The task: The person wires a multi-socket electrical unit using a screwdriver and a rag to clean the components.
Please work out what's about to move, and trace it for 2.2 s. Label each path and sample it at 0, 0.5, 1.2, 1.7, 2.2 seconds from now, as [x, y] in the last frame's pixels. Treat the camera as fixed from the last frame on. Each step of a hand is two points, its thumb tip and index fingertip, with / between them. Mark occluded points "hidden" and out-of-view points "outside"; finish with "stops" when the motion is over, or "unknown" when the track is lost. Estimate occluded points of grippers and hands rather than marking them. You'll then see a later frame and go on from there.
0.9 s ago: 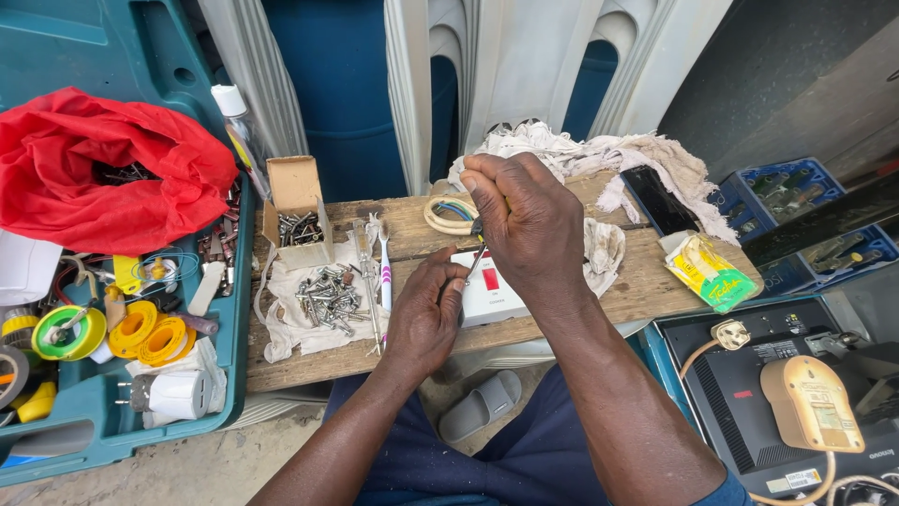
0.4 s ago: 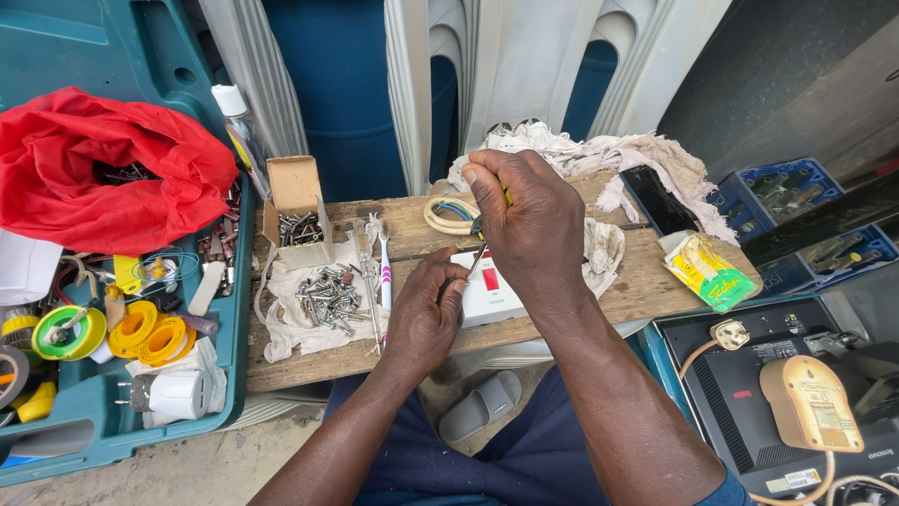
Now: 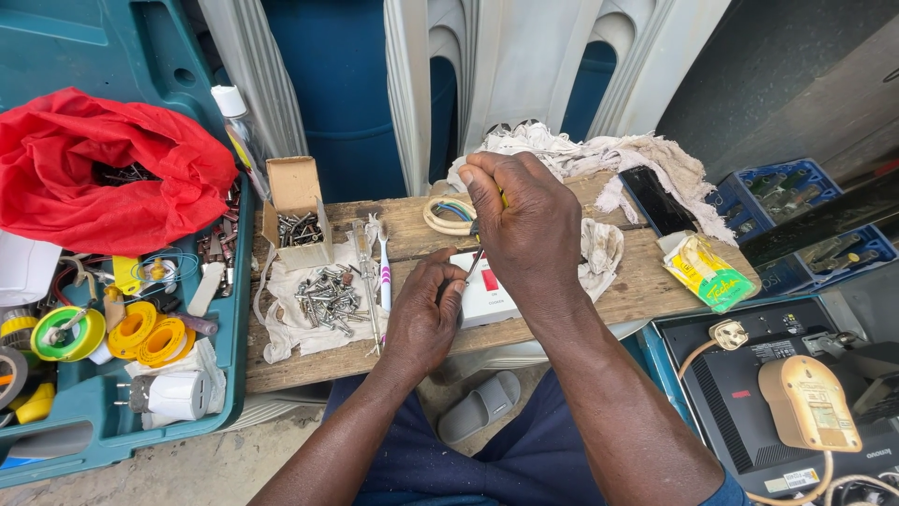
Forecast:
right hand: [471, 166]/[468, 160] [477, 173]/[497, 146] [503, 205]/[479, 173] [492, 205]/[485, 187] [492, 201]/[477, 173]

